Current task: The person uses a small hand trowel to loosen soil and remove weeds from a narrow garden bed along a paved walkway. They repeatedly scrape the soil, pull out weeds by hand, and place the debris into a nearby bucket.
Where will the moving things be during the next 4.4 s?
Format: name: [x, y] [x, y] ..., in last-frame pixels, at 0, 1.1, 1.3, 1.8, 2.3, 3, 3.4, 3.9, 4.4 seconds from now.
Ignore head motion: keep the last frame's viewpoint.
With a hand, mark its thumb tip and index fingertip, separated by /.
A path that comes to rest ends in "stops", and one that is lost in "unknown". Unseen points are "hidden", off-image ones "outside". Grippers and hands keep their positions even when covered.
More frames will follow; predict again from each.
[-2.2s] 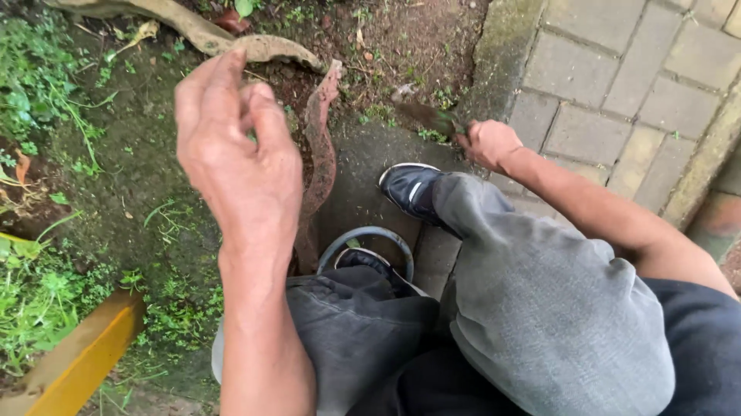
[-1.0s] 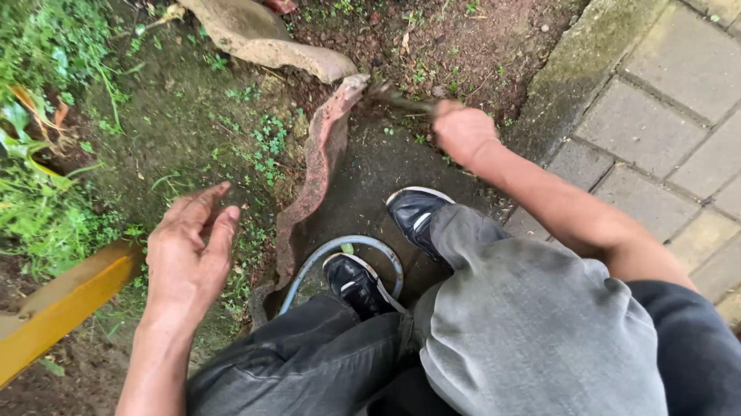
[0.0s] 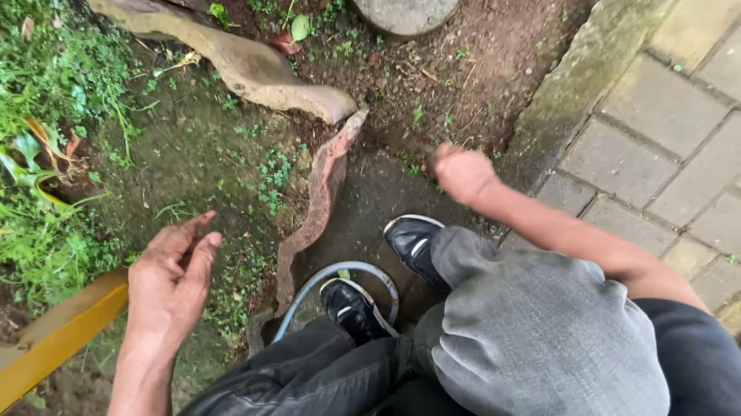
small green hand trowel: [419, 156] [431, 100] [422, 154] [459, 160] [350, 86] [453, 175] [453, 188] [443, 182] [437, 136]
left hand: [213, 238]/[207, 214] [210, 250]/[207, 224] [205, 249]/[202, 224] [198, 253]/[195, 236] [198, 265]/[192, 237] [190, 264]/[188, 244] [184, 259]/[182, 243] [182, 268]/[181, 246] [185, 268]/[182, 244]
right hand: [453, 159]/[458, 144] [453, 139]/[459, 139] [456, 166]/[461, 160] [463, 169]/[479, 164] [381, 120]/[375, 113] [478, 185]/[490, 175] [470, 209]/[480, 195] [471, 205]/[470, 188] [476, 166]/[475, 150]

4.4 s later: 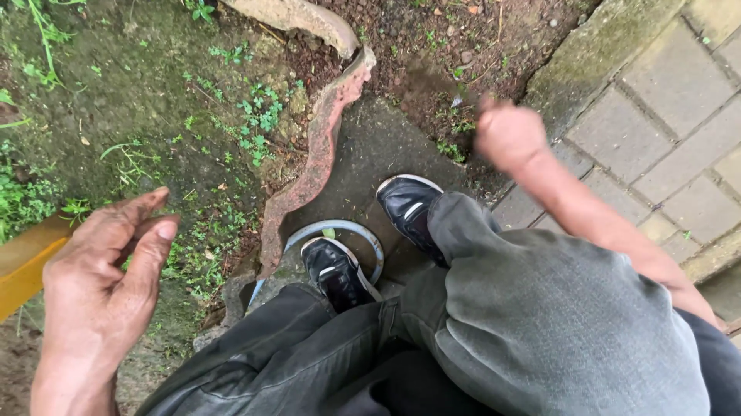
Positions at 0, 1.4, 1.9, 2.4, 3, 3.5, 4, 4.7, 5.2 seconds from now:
small green hand trowel: [449, 89] [466, 89] [448, 126] [495, 130] [499, 118] [471, 106] [518, 64] [520, 102] [546, 39]
left hand: [168, 231]/[161, 199] [191, 235]/[185, 210] [200, 233]/[195, 206] [184, 232]/[182, 209] [186, 239]/[179, 219] [189, 237]/[177, 213] [185, 240]/[175, 218] [181, 240]/[174, 217] [194, 250]/[181, 218]
right hand: [488, 128]/[488, 109] [474, 131]/[470, 127] [459, 157]/[459, 150] [523, 131]/[546, 120] [519, 113]/[549, 102] [500, 99]/[523, 95] [537, 76]/[565, 80] [544, 97]/[573, 83] [561, 53]/[591, 50]

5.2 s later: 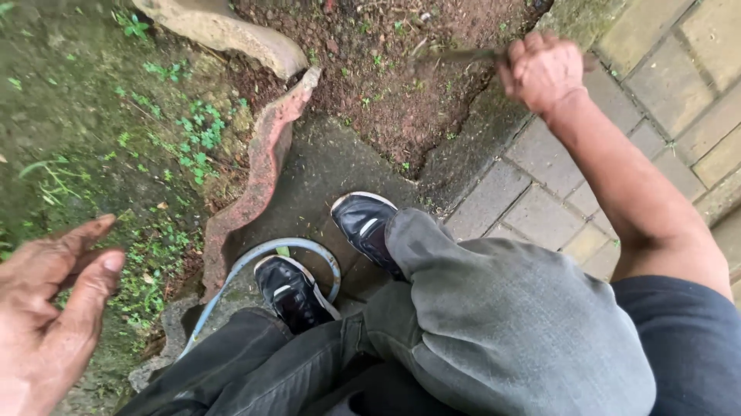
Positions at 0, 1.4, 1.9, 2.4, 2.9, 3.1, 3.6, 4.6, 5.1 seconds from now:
small green hand trowel: [475, 55] outside outside outside outside outside outside stops
left hand: [118, 261]/[104, 226] outside outside outside outside outside outside outside outside
right hand: [497, 72]/[524, 70] outside [320, 4]/outside outside outside outside outside outside unknown

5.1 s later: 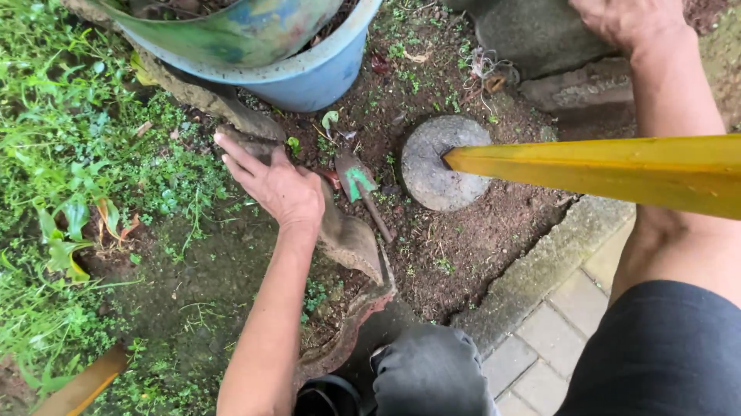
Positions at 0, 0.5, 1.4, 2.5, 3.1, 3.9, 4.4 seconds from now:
small green hand trowel: [359, 185] [359, 185] [406, 125] [392, 99] [396, 53] [410, 40] [419, 30]
left hand: [299, 172]/[287, 158] [293, 165]/[265, 136] [294, 174]/[252, 146] [305, 188]/[252, 159] [305, 191]/[292, 169] [304, 201]/[242, 158] [303, 195]/[286, 165]

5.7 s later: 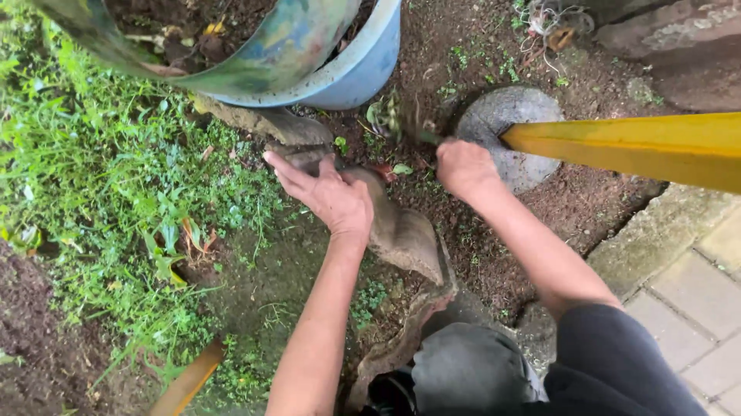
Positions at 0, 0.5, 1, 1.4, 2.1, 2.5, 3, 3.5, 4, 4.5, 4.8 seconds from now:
small green hand trowel: [424, 135] [435, 139] [432, 131] [439, 87] [447, 109] [451, 122] [427, 74] [363, 130] [359, 158] [378, 128] [432, 193]
left hand: [349, 179]/[297, 154] [353, 175]/[291, 148] [343, 172]/[268, 156] [347, 169]/[291, 142] [341, 181]/[325, 167] [332, 196]/[259, 169] [342, 186]/[260, 163] [308, 168]/[269, 150] [304, 177]/[260, 160] [302, 173]/[264, 157] [314, 184]/[269, 145]
right hand: [451, 155]/[454, 140] [464, 159]/[462, 158] [463, 138]/[467, 133] [451, 125]/[451, 122] [462, 75]/[457, 84] [434, 143]/[437, 151] [440, 122]/[439, 115] [407, 153]/[399, 146] [396, 180]/[394, 169] [414, 145]/[412, 140] [466, 199]/[458, 198]

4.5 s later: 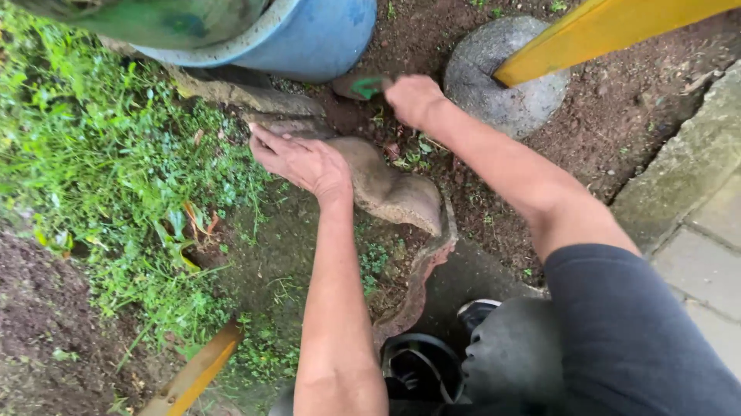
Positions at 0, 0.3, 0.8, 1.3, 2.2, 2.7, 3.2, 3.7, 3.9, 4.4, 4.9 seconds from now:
small green hand trowel: [366, 87] [428, 144] [397, 128] [427, 148] [407, 149] [424, 125] [460, 174] [442, 168] [426, 103] [432, 151] [442, 175]
left hand: [289, 135]/[249, 123] [302, 144]/[250, 107] [305, 144]/[257, 105] [281, 124]/[245, 114] [304, 134]/[237, 119] [298, 133]/[236, 125] [305, 137]/[241, 121] [286, 129]/[244, 114] [309, 137]/[243, 120] [305, 140]/[240, 124] [307, 141]/[253, 108]
right hand: [405, 98]/[403, 95] [462, 144]/[456, 146] [428, 119]/[424, 125] [475, 147]/[462, 141] [464, 168]/[425, 152] [464, 172]/[452, 134] [506, 199]/[483, 163] [485, 182]/[476, 180] [433, 144]/[432, 132] [464, 166]/[454, 159] [487, 190]/[478, 184]

